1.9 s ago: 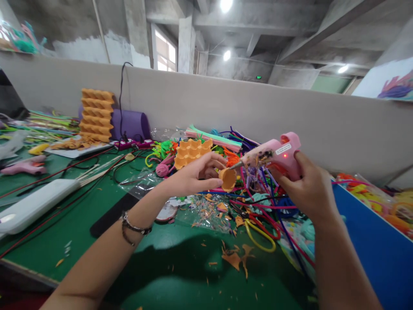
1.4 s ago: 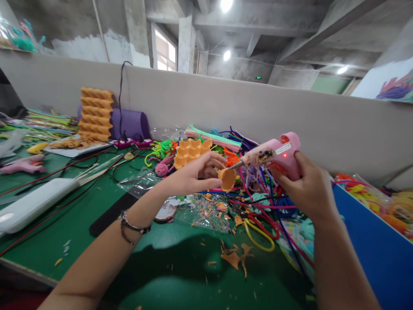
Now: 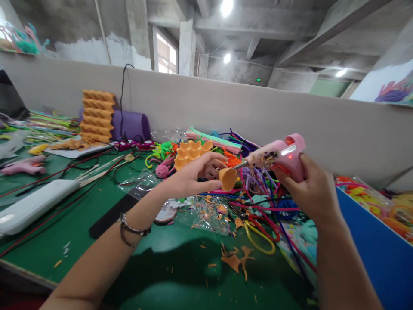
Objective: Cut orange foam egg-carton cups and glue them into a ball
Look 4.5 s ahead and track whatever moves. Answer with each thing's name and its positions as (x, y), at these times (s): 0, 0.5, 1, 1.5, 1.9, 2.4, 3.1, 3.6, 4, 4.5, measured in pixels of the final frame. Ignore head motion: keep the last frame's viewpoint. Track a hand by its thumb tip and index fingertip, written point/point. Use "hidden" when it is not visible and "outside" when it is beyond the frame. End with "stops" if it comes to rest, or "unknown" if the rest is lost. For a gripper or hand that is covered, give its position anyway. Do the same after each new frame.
pink hot glue gun: (281, 155) (278, 155) (278, 154) (278, 155) (278, 155) (278, 156) (280, 154) (291, 154) stops
orange foam cup: (228, 178) (228, 179) (227, 178) (227, 179) (225, 178) (223, 174) (217, 160) (221, 167) stops
left hand: (224, 186)/(228, 165) (224, 187)/(229, 164) (223, 186)/(228, 158) (223, 188)/(228, 157) (221, 186)/(227, 155) (218, 178)/(222, 153) (214, 167)/(215, 147) (218, 179)/(219, 142) (218, 184)/(220, 143) (217, 181)/(220, 143)
right hand: (273, 167)/(298, 176) (270, 167)/(293, 175) (272, 168)/(291, 174) (273, 168)/(293, 175) (272, 168)/(294, 176) (269, 168)/(292, 175) (268, 168)/(295, 177) (276, 169)/(307, 180) stops

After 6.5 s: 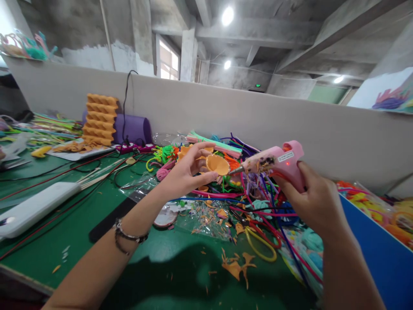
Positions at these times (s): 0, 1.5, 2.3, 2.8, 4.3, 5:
pink hot glue gun: (279, 161) (277, 162) (279, 161) (285, 162) (227, 209) (227, 209)
orange foam cup: (217, 164) (217, 168) (219, 171) (216, 172) (190, 184) (179, 179)
left hand: (218, 175)/(216, 148) (220, 177)/(217, 151) (221, 180)/(221, 153) (217, 180)/(219, 153) (193, 192)/(188, 181) (181, 181)/(176, 175)
right hand: (273, 175)/(295, 186) (270, 175)/(288, 183) (271, 172)/(287, 178) (277, 173)/(289, 175) (250, 205)/(243, 205) (265, 200)/(261, 196)

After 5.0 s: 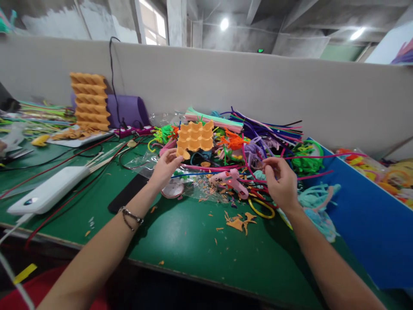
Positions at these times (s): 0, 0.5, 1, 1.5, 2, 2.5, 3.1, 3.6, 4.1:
orange foam cup: (183, 154) (182, 154) (183, 155) (194, 166) (206, 178) (219, 184) (231, 193) (233, 199) (234, 200)
orange foam cup: (205, 164) (205, 164) (206, 160) (221, 203) (225, 212) (238, 196) (245, 196) (243, 200) (243, 201)
left hand: (184, 156)/(179, 151) (182, 156)/(179, 152) (184, 158)/(181, 154) (197, 170)/(193, 162) (207, 184)/(204, 173) (223, 193)/(217, 179) (235, 203)/(230, 188) (240, 211)/(234, 194) (242, 213)/(234, 196)
right hand: (267, 167)/(263, 164) (216, 158)/(216, 162) (194, 147)/(194, 144) (222, 202)/(212, 197) (221, 216)/(216, 210) (239, 201)/(234, 191) (246, 202)/(245, 191) (242, 205)/(242, 194) (241, 204)/(241, 195)

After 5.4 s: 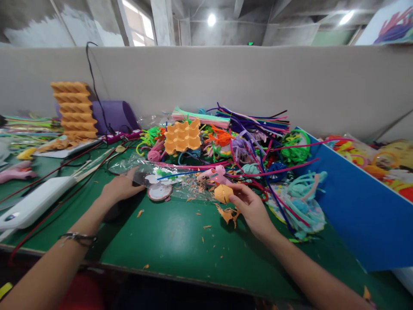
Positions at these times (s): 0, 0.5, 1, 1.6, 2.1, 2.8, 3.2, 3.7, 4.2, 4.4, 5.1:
orange foam cup: (219, 193) (219, 193) (220, 192) (215, 197) (213, 196) (213, 198) stops
orange foam cup: (228, 194) (227, 194) (229, 192) (224, 196) (221, 198) stops
right hand: (227, 195)/(226, 188) (227, 195)/(226, 189) (229, 195)/(228, 188) (224, 201)/(223, 191) (224, 205)/(221, 195) (224, 202)/(224, 194) (223, 204)/(224, 197) (222, 204)/(225, 201) (221, 206)/(224, 203) (222, 206)/(224, 201) (220, 210)/(222, 199)

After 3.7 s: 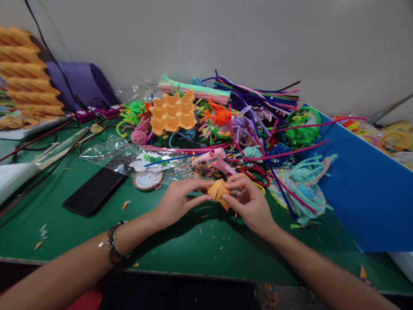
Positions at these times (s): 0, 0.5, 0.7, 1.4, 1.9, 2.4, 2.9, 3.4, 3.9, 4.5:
orange foam cup: (214, 189) (214, 189) (214, 190) (213, 190) (212, 193) (213, 193) (218, 198) (209, 195) (199, 184) (186, 181)
orange foam cup: (223, 191) (222, 191) (223, 191) (222, 190) (222, 193) (223, 193) (221, 190) (210, 185) (199, 176) (185, 171)
left hand: (213, 198)/(215, 186) (213, 198)/(214, 188) (213, 198)/(215, 187) (211, 198)/(213, 186) (212, 202)/(213, 190) (211, 200)/(215, 189) (228, 217)/(221, 180) (217, 204)/(212, 170) (205, 188)/(203, 172) (203, 189)/(193, 167)
right hand: (224, 194)/(227, 191) (222, 196)/(225, 192) (223, 196)/(226, 190) (221, 200)/(224, 188) (221, 202)/(223, 192) (221, 202)/(224, 192) (216, 207)/(234, 205) (214, 209)/(218, 186) (234, 188)/(230, 182) (234, 186)/(229, 188)

